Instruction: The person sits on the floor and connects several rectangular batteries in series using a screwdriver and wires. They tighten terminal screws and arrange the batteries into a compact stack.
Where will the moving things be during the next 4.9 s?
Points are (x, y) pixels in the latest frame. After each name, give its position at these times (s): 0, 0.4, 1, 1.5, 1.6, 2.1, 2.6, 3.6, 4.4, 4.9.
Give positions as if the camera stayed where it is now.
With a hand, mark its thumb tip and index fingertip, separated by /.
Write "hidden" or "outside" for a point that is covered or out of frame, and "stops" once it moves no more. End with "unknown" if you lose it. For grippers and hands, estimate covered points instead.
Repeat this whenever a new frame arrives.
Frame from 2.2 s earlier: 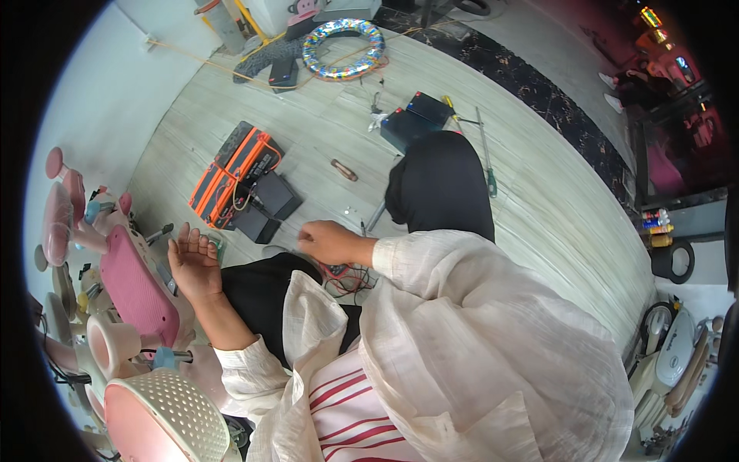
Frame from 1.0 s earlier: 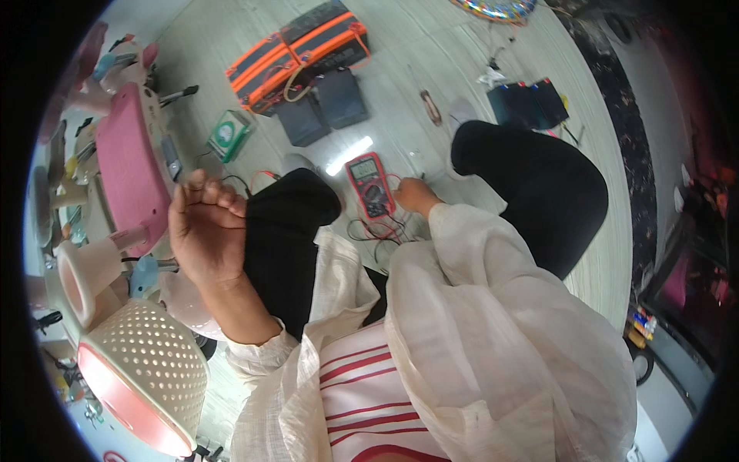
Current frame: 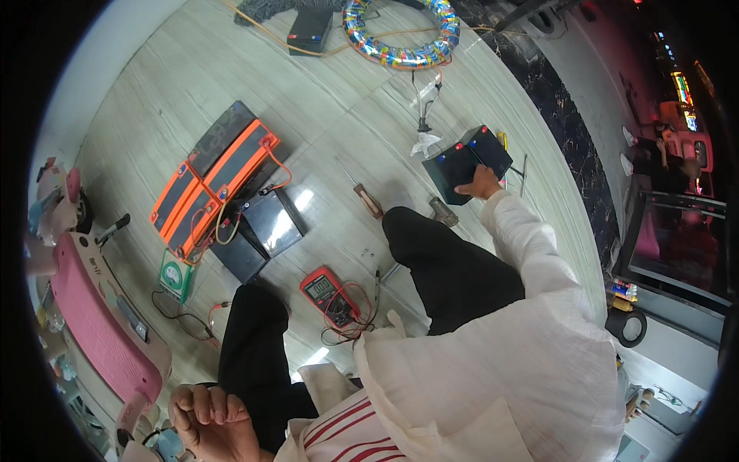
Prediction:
black rectangular battery: (454, 174) (450, 173) (351, 127) (278, 90) (262, 88) (203, 124) (180, 157) stops
left hand: (175, 404)/(186, 404) (151, 356)/(167, 355) (147, 364)/(163, 363) (130, 370)/(143, 365) (130, 373)/(144, 368) (128, 376)/(143, 369) (126, 378)/(145, 375) (128, 384)/(145, 379) (136, 385)/(149, 376) (136, 385)/(152, 393)
right hand: (458, 190)/(482, 165) (448, 186)/(474, 152) (367, 143)/(367, 101) (286, 102)/(286, 65) (274, 97)/(273, 63) (221, 124)/(192, 110) (191, 151)/(180, 131) (193, 168)/(165, 153) (297, 118)/(301, 104) (487, 124)/(501, 116)

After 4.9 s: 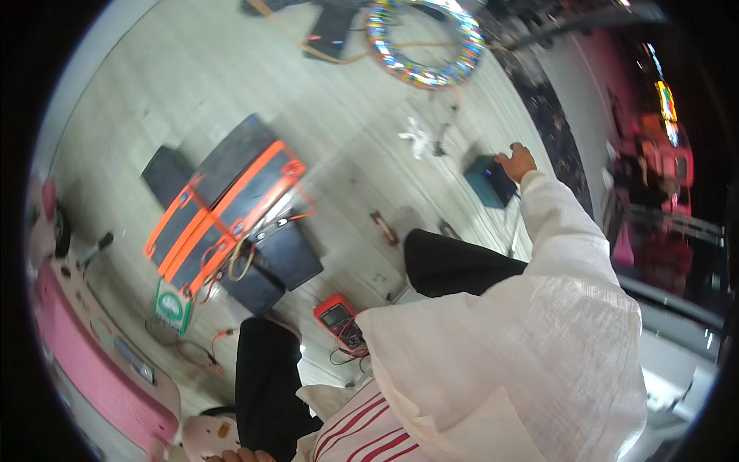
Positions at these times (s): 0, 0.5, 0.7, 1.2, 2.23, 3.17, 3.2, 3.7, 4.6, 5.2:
black rectangular battery: (490, 180) (493, 180) (488, 184) (435, 189) (258, 91) (202, 127) stops
left hand: outside (188, 433)/(202, 427) (199, 440)/(208, 429) (207, 448)/(222, 439) (199, 455)/(216, 449) outside outside outside (185, 459)/(201, 455) (181, 453)/(186, 447)
right hand: (499, 158)/(512, 149) (486, 199)/(504, 170) (485, 198)/(504, 175) (435, 205)/(452, 179) (285, 81)/(257, 67) (231, 133)/(235, 129) (249, 166)/(251, 163) (403, 260)/(404, 258) (396, 265)/(400, 262) (313, 355)/(306, 337)

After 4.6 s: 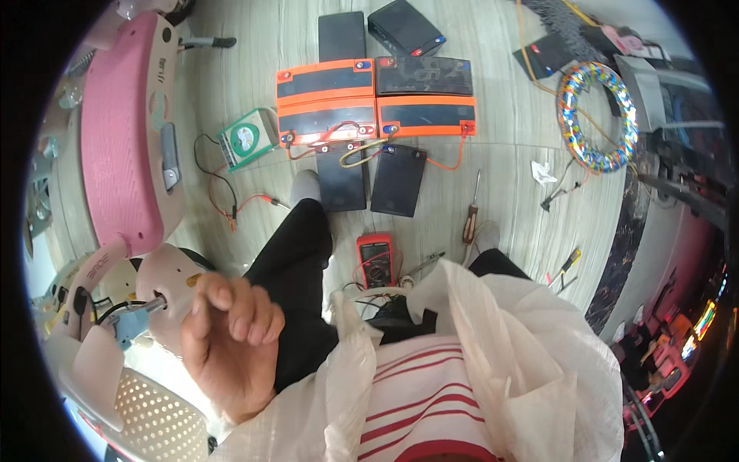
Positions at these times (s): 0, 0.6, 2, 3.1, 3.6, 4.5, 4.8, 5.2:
tire in colorful foil wrap: (597, 117) (597, 117) (597, 117) (596, 141) (603, 143) (631, 185) (604, 222) (601, 229)
left hand: (184, 299)/(215, 306) (169, 285)/(186, 282) (220, 263)/(237, 259) (238, 227)/(268, 229) (218, 216)/(243, 221) (270, 192)/(303, 197) (274, 184)/(301, 195) (297, 172)/(315, 184)
right hand: (449, 255)/(453, 255) (390, 276)/(391, 256) (527, 286)/(521, 282) (578, 159)/(585, 150) (577, 151)/(582, 140) (601, 191)/(613, 195) (583, 214)/(594, 217) (568, 171)/(574, 167)

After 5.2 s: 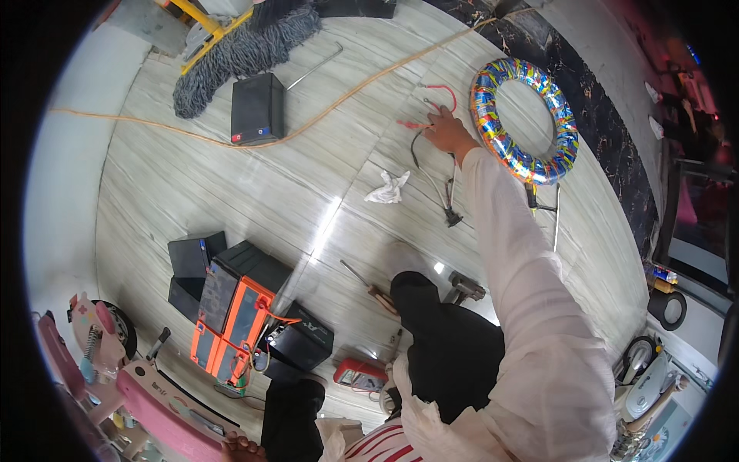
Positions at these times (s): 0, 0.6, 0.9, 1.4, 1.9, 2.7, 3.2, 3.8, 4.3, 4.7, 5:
short red jumper wire: (450, 95) (436, 107) (295, 307) outside outside outside outside outside outside outside (173, 440)
left hand: (220, 444)/(230, 440) (226, 451)/(237, 443) (235, 460)/(241, 449) outside outside (219, 460)/(232, 461) (237, 461)/(245, 446) outside/(191, 458) outside (181, 450)/(182, 440) (186, 417)/(187, 410)
right hand: (424, 128)/(429, 112) (431, 120)/(432, 116) (349, 237)/(342, 234) outside outside outside outside outside/(305, 460) (352, 453)/(340, 439) (348, 438)/(340, 421) (359, 322)/(364, 303)

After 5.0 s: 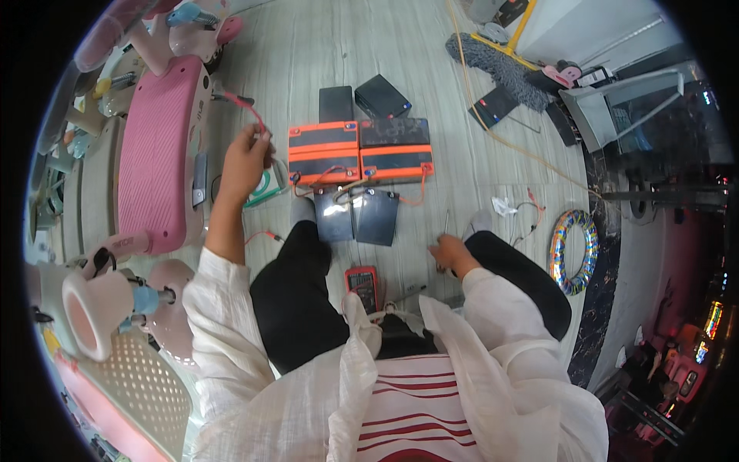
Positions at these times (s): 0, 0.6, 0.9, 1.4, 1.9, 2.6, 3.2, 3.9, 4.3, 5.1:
short red jumper wire: (254, 115) (275, 136) (293, 126) (281, 135) (289, 139) (289, 139) (247, 135) (262, 207) (270, 183) (295, 197)
brown-handled screwdriver: (445, 239) (454, 234) (418, 121) (330, 110) (322, 100) (321, 91) (560, 177) (500, 279) (421, 275) (408, 267)
left hand: (267, 133)/(269, 134) (276, 153)/(277, 150) (290, 145)/(291, 141) (280, 153)/(281, 149) (284, 157)/(285, 154) (280, 160)/(284, 152) (249, 155)/(251, 144) (277, 239)/(284, 200) (277, 221)/(285, 195) (308, 209)/(316, 203)
right hand: (430, 250)/(439, 244) (446, 255)/(459, 252) (420, 148)/(428, 143) (349, 131)/(356, 116) (339, 117)/(349, 105) (351, 93)/(360, 88) (578, 195)/(567, 199) (481, 278)/(480, 280) (416, 279)/(416, 277) (409, 273)/(409, 268)

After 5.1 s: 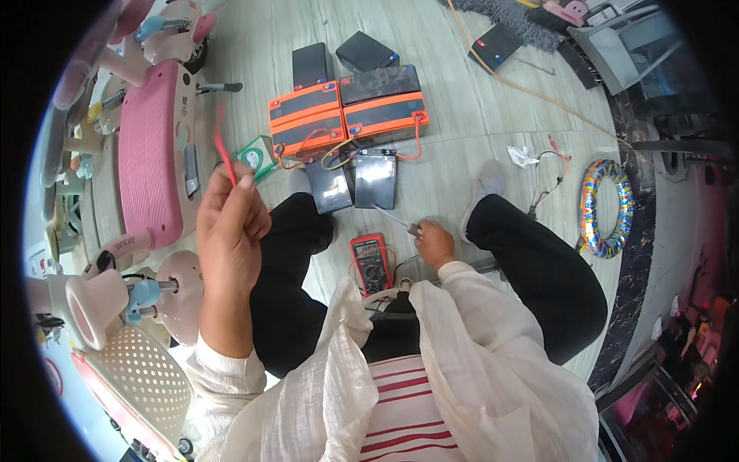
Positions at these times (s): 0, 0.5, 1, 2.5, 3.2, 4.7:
short red jumper wire: (226, 162) (347, 187) (320, 162) (212, 149) (187, 150) (153, 167)
brown-handled screwdriver: (412, 229) (406, 189) (382, 147) (352, 214) (344, 176) (344, 166)
small terminal screw: hidden hidden hidden (237, 148) (203, 158) (174, 135)
left hand: (240, 171)/(254, 163) (355, 201)/(374, 197) (341, 181)/(363, 163) (223, 148)/(240, 135) (199, 152)/(213, 130) (148, 178)/(183, 144)
right hand: (420, 236)/(420, 231) (384, 228)/(386, 216) (364, 196)/(382, 168) (382, 251)/(376, 208) (443, 178)/(410, 173) (447, 161)/(401, 186)

